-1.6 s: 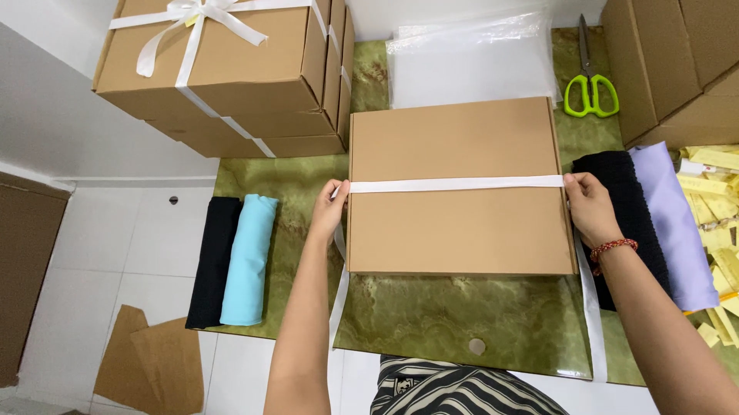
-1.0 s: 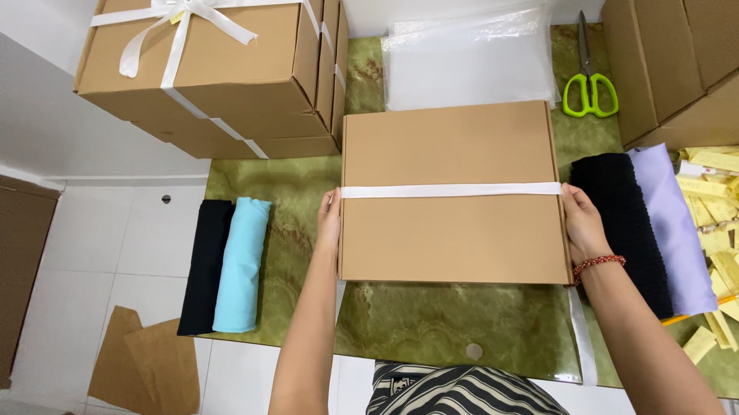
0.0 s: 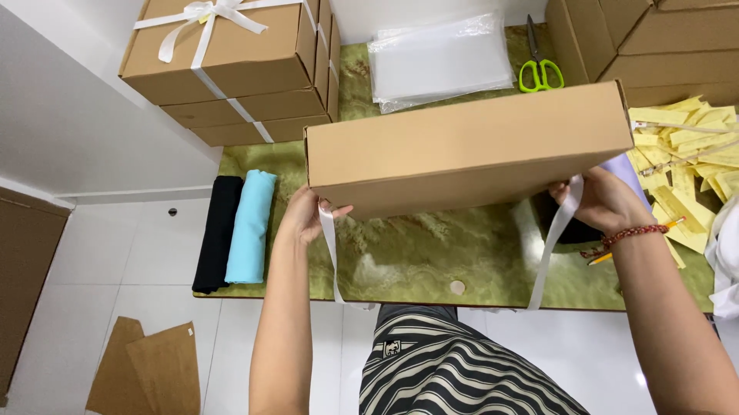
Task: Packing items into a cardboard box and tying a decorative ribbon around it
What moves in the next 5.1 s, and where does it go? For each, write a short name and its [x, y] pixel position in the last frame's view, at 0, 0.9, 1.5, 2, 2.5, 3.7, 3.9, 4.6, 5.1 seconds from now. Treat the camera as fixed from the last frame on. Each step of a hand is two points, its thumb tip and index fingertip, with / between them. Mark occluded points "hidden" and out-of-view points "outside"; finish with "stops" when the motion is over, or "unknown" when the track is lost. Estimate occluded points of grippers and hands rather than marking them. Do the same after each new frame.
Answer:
white satin ribbon: [566, 207] [542, 204] [460, 198] [449, 200] [447, 203] [452, 207] [449, 207] [445, 206] [449, 201]
left hand: [328, 188]/[331, 178] [349, 201]/[353, 199] [433, 193]/[429, 191] [452, 194]/[446, 197] [451, 198]/[445, 197] [443, 207]/[445, 198] [440, 207]/[444, 198] [418, 212]/[444, 207] outside/[468, 1]
right hand: [568, 162]/[566, 159] [565, 175]/[549, 182] [469, 183]/[471, 194] [447, 189]/[455, 199] [442, 187]/[449, 199] [454, 221]/[454, 211] [456, 214]/[454, 214] [454, 205]/[458, 214] [456, 204]/[461, 217]

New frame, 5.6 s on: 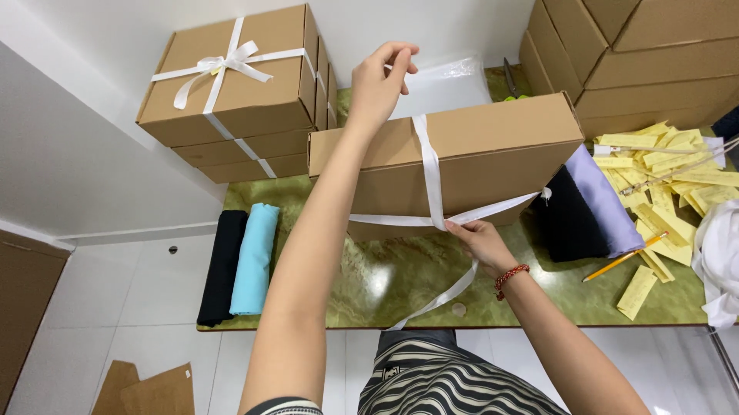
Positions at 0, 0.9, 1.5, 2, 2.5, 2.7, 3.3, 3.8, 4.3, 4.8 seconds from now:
flat brown cardboard box: [445, 165] [445, 165] [445, 165] [449, 154] [449, 155] [450, 147] [446, 139] [431, 205] [420, 239] [433, 216]
white satin ribbon: [440, 219] [443, 218] [441, 201] [438, 200] [438, 199] [440, 195] [419, 191] [343, 178] [402, 192] [424, 202]
left hand: [408, 58]/[417, 60] [445, 151]/[423, 155] [434, 121]/[417, 124] [437, 124]/[437, 103] [446, 171]/[438, 105] [442, 151]/[432, 88] [382, 138]/[388, 55] [344, 232]/[373, 137] [377, 270]/[392, 204] [424, 266]/[444, 250]
right hand: [445, 223]/[453, 238] [447, 224]/[461, 237] [435, 223]/[427, 224] [431, 216]/[423, 220] [429, 229]/[422, 234] [431, 239]/[423, 245] [454, 238]/[449, 233] [483, 189]/[475, 170] [484, 125]/[477, 122] [441, 158]/[439, 159]

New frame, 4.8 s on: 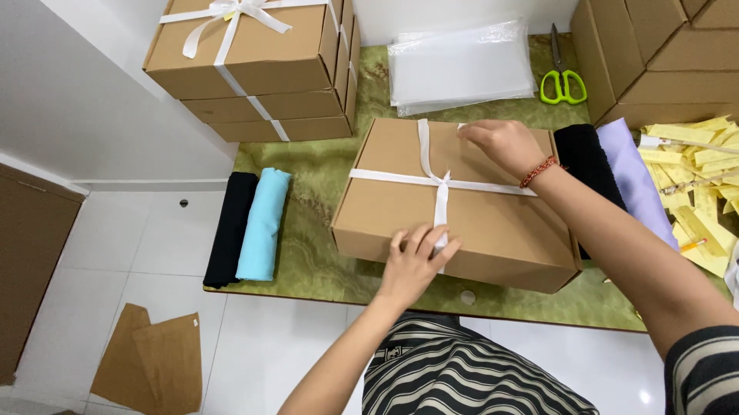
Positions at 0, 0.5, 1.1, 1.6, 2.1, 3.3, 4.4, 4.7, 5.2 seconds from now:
flat brown cardboard box: [454, 202] [468, 208] [473, 220] [473, 220] [473, 220] [469, 232] [474, 243] stops
white satin ribbon: [443, 183] [460, 213] [465, 223] [462, 226] [464, 234] [460, 239] [456, 235] [461, 241] [462, 241]
left hand: [437, 251]/[460, 238] [481, 283]/[484, 261] [464, 247]/[462, 223] [449, 214]/[451, 196] [461, 180]/[458, 168] [461, 174]/[456, 171] [454, 133]/[450, 126] [463, 137]/[458, 120] [461, 121]/[459, 108]
right hand: [468, 137]/[465, 137] [471, 185]/[463, 184] [478, 203]/[471, 200] [483, 211]/[473, 205] [488, 219]/[472, 213] [457, 150]/[452, 148] [465, 150]/[460, 147] [470, 155]/[464, 150] [499, 150]/[480, 155]

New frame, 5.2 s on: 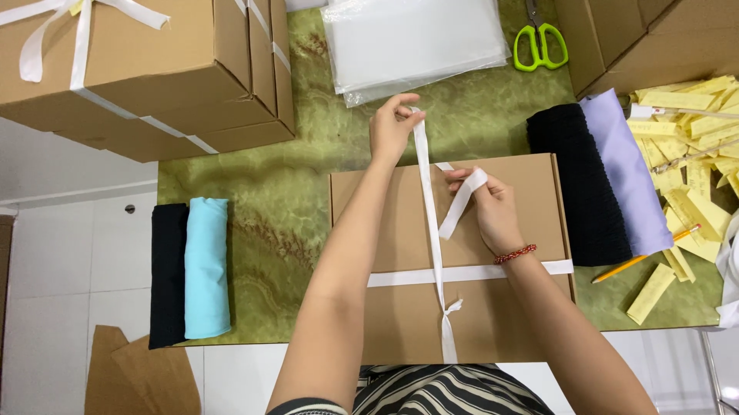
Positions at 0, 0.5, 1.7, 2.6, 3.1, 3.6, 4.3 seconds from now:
white satin ribbon: [438, 272] [428, 275] [444, 291] [445, 288] [443, 287] [444, 295] [446, 300]
left hand: [422, 116]/[417, 99] [425, 142]/[417, 128] [440, 200]/[447, 179] [439, 205]/[408, 164] [438, 194]/[418, 179] [435, 200]/[415, 184] [434, 202]/[416, 186]
right hand: [472, 167]/[449, 174] [461, 180]/[443, 183] [465, 334]/[459, 330] [443, 185]/[436, 176] [447, 177]/[438, 174] [445, 183]/[438, 183] [457, 251]/[449, 250]

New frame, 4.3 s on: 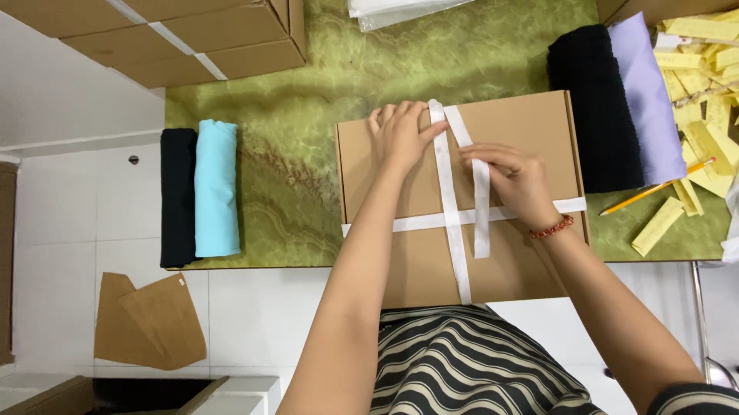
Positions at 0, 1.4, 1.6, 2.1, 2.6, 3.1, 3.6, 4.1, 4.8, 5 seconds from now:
left hand: [446, 123]/[428, 109] [444, 125]/[448, 109] [445, 125]/[449, 108] [446, 124]/[423, 85] [446, 132]/[428, 95] [448, 145]/[427, 105] [452, 151]/[432, 118] [450, 148]/[431, 117] [445, 143]/[447, 119] [442, 137]/[443, 113]
right hand: [469, 160]/[462, 158] [453, 127]/[449, 104] [457, 125]/[451, 108] [452, 114]/[447, 104] [456, 110]/[449, 107] [456, 110]/[448, 108] [460, 129]/[455, 124] [475, 201]/[474, 202] [470, 225]/[471, 224] [467, 214]/[467, 217]

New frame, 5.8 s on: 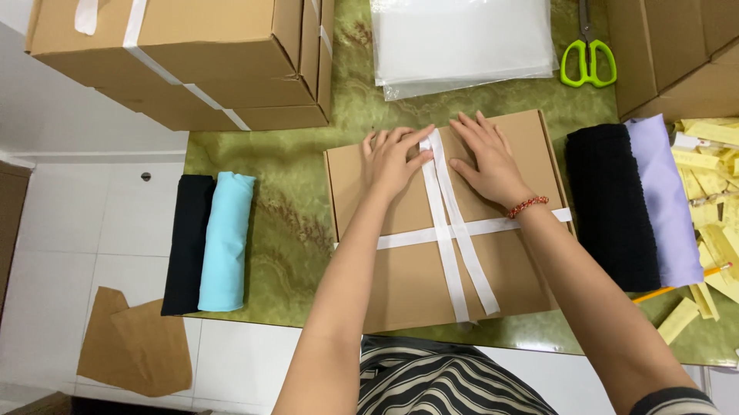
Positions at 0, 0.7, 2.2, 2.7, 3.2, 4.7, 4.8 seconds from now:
flat brown cardboard box: [448, 221] [458, 245] stops
white satin ribbon: [446, 231] [449, 229] [449, 252] [453, 251] [451, 251] [450, 267] [449, 267]
left hand: [431, 154]/[431, 127] [430, 155]/[416, 131] [433, 156]/[424, 159] [439, 150]/[428, 158] [438, 145]/[426, 155] [438, 173]/[429, 176] [437, 177]/[429, 179]
right hand: [453, 161]/[449, 124] [436, 128]/[431, 125] [447, 148]/[445, 147] [455, 139]/[446, 139] [453, 140]/[444, 141] [460, 169]/[445, 167] [460, 171]/[447, 169]

